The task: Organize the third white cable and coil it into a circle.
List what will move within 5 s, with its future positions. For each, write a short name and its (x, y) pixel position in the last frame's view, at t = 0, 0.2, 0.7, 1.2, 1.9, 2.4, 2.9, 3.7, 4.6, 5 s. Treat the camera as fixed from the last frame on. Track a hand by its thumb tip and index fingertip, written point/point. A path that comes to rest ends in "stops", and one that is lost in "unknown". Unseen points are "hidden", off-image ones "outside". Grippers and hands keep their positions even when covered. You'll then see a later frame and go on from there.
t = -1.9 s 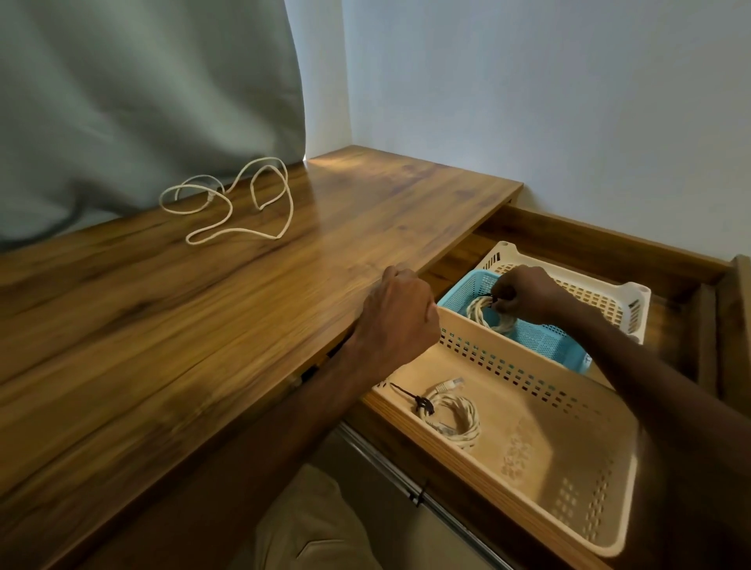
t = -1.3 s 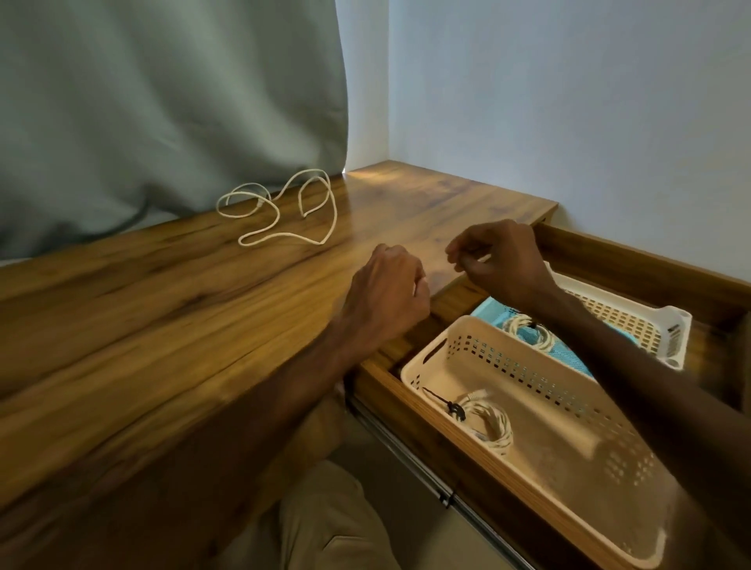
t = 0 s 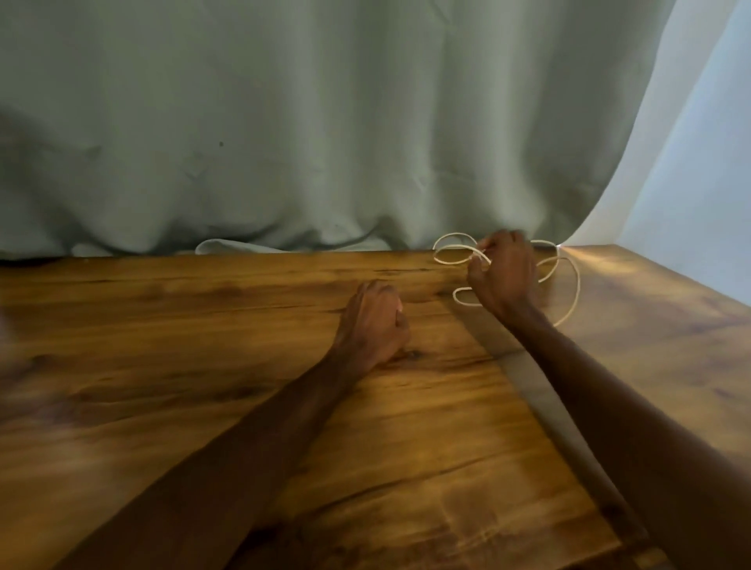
white network cable: (542, 273) (517, 267) (464, 312) (438, 319) (469, 312) (451, 307) (440, 285) (432, 281) (445, 292) (397, 279)
left hand: (396, 314)/(400, 314) (397, 312)/(401, 310) (374, 284)/(378, 280) (265, 235)/(269, 265) (288, 261)/(280, 273) (293, 255)/(315, 249) (299, 309)/(333, 261) (283, 307)/(310, 260) (335, 291)/(359, 310) (310, 279)/(328, 260)
right hand: (479, 261)/(484, 249) (472, 272)/(484, 266) (431, 271)/(418, 280) (362, 319)/(362, 319) (304, 292)/(286, 254) (318, 269)/(304, 289) (309, 307)/(294, 297) (282, 324)/(279, 336) (336, 271)/(335, 285) (298, 325)/(300, 335)

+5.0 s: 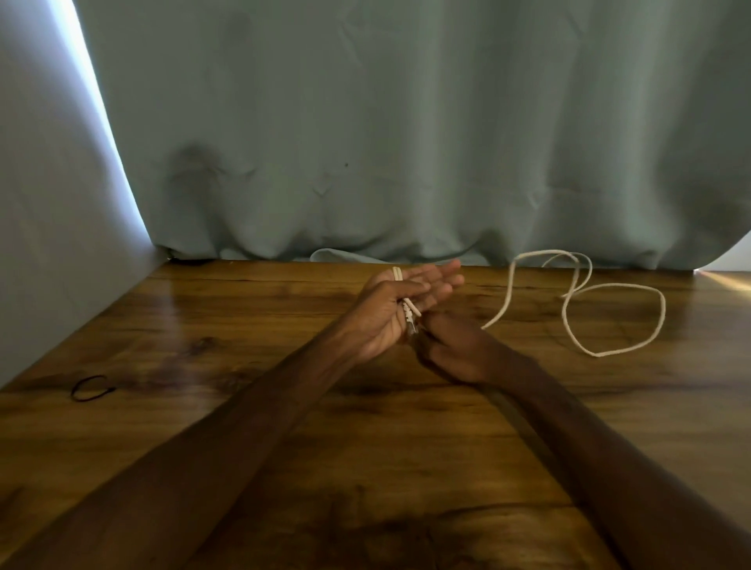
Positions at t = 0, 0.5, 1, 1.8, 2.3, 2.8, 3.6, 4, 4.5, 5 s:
white network cable: (528, 296) (486, 297) (442, 288) (427, 295) (437, 293) (436, 295) (420, 301) (429, 311) (415, 295) (417, 300)
left hand: (429, 291)/(445, 273) (390, 296)/(392, 272) (427, 277)/(451, 344) (394, 258)/(419, 270) (426, 293)/(440, 316) (431, 280)/(407, 309) (390, 274)/(382, 291) (430, 286)/(412, 325) (412, 276)/(428, 280) (419, 312)/(422, 298)
right hand: (412, 334)/(411, 343) (402, 337)/(412, 357) (434, 291)/(431, 299) (397, 338)/(395, 361) (419, 336)/(415, 352) (444, 290)/(466, 312) (404, 322)/(410, 317) (452, 273)/(436, 289) (398, 324)/(386, 347) (413, 339)/(410, 358)

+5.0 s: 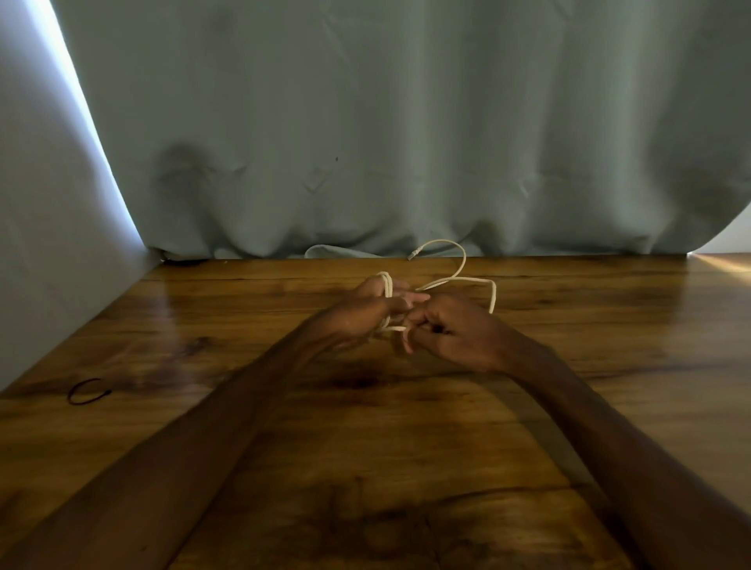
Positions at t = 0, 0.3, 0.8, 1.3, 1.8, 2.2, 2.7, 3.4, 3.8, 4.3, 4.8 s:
white network cable: (411, 291) (404, 314) (421, 284) (375, 289) (398, 306) (403, 317) (404, 294) (370, 293) (379, 309) (411, 311) (430, 300)
left hand: (413, 304)/(416, 289) (425, 282)/(441, 343) (434, 270)/(463, 268) (384, 259)/(391, 256) (410, 269)/(415, 324) (421, 269)/(436, 355) (419, 255)/(452, 268) (386, 262)/(387, 267) (378, 278)/(385, 281) (422, 275)/(438, 352) (453, 285)/(480, 302)
right hand: (407, 331)/(405, 349) (414, 307)/(424, 303) (424, 307)/(414, 314) (391, 324)/(416, 351) (414, 307)/(410, 321) (421, 295)/(422, 303) (424, 299)/(423, 328) (400, 325)/(396, 342) (408, 298)/(414, 318) (470, 242)/(458, 257) (448, 284)/(436, 304)

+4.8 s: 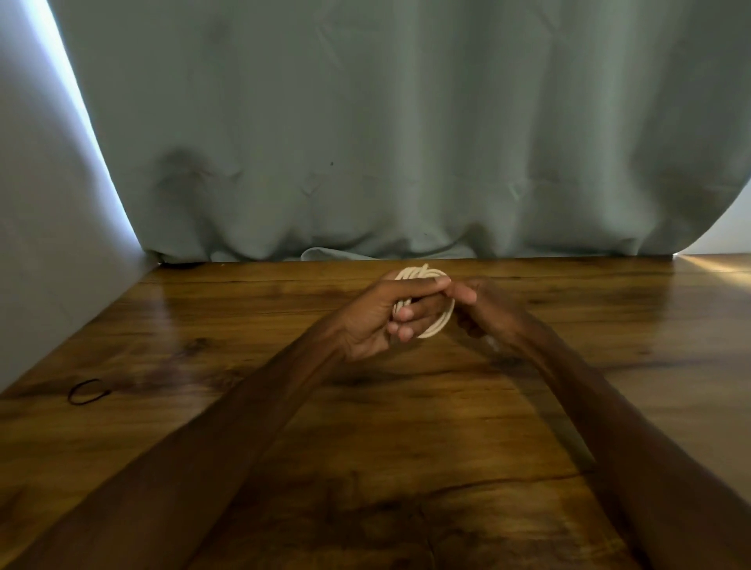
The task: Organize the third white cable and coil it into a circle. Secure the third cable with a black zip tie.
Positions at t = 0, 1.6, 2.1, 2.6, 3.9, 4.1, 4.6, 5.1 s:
white network cable: (424, 300) (391, 327) (394, 324) (404, 317) (155, 254) (152, 262) (255, 297) (360, 302)
black zip tie: (88, 391) (88, 391) (88, 391) (88, 391) (88, 391) (82, 396) (309, 341) (369, 328)
right hand: (441, 284)/(429, 304) (394, 325)/(378, 295) (390, 300)/(379, 295) (407, 285)/(391, 287) (107, 391)/(84, 365) (91, 400)/(69, 390) (314, 349)/(298, 324) (372, 327)/(368, 321)

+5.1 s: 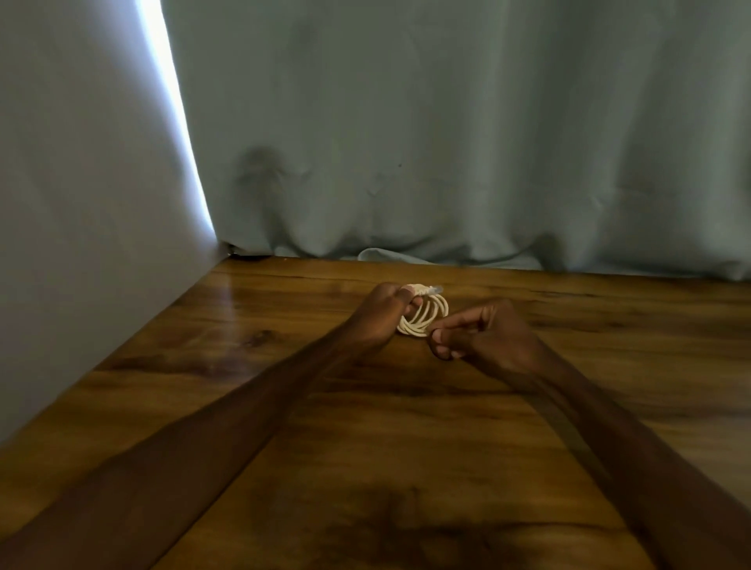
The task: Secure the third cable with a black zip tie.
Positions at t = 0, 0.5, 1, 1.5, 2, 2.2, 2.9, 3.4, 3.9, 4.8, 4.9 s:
white network cable: (422, 309) (434, 317) (433, 318) (433, 318) (442, 308) (445, 303) (448, 308) (444, 301) (432, 296) (421, 295) (420, 295)
black zip tie: (432, 337) (450, 335) (442, 313) (443, 312) (440, 323) (447, 319) (449, 320) (438, 317) (430, 313) (421, 289) (422, 288)
left hand: (408, 287)/(423, 306) (422, 297)/(434, 309) (421, 295)/(430, 311) (422, 295)/(432, 310) (432, 294)/(435, 305) (434, 293)/(437, 295) (447, 309)/(446, 299) (433, 299)/(439, 295) (418, 275)/(425, 272) (411, 272)/(413, 282) (413, 273)/(415, 284)
right hand: (436, 337)/(432, 331) (449, 331)/(453, 324) (442, 323)/(446, 323) (441, 321)/(438, 324) (445, 320)/(448, 349) (453, 317)/(454, 339) (455, 322)/(447, 334) (441, 317)/(430, 318) (426, 316)/(415, 310) (430, 318)/(423, 301) (429, 313)/(425, 302)

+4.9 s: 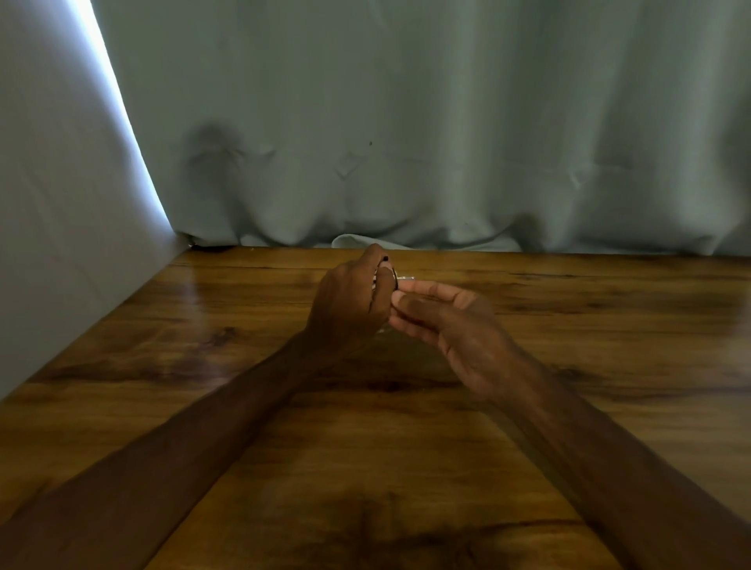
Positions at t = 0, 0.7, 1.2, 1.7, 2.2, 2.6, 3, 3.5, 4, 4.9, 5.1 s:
white network cable: (393, 283) (398, 314) (396, 315) (404, 322) stops
black zip tie: (394, 275) (408, 307) (394, 280) (417, 279) (411, 289) (414, 284) (422, 281) (409, 277) stops
left hand: (384, 260)/(387, 272) (393, 270)/(394, 284) (391, 269)/(396, 287) (407, 279)/(413, 298) (413, 290)/(411, 307) (410, 283)/(409, 305) (415, 283)/(414, 307) (405, 278)/(396, 308) stops
right hand: (402, 303)/(398, 291) (421, 291)/(413, 280) (398, 307)/(396, 296) (420, 288)/(421, 281) (422, 290)/(421, 280) (421, 286)/(418, 279) (425, 282)/(419, 280) (419, 282)/(430, 269) (422, 286)/(422, 278) stops

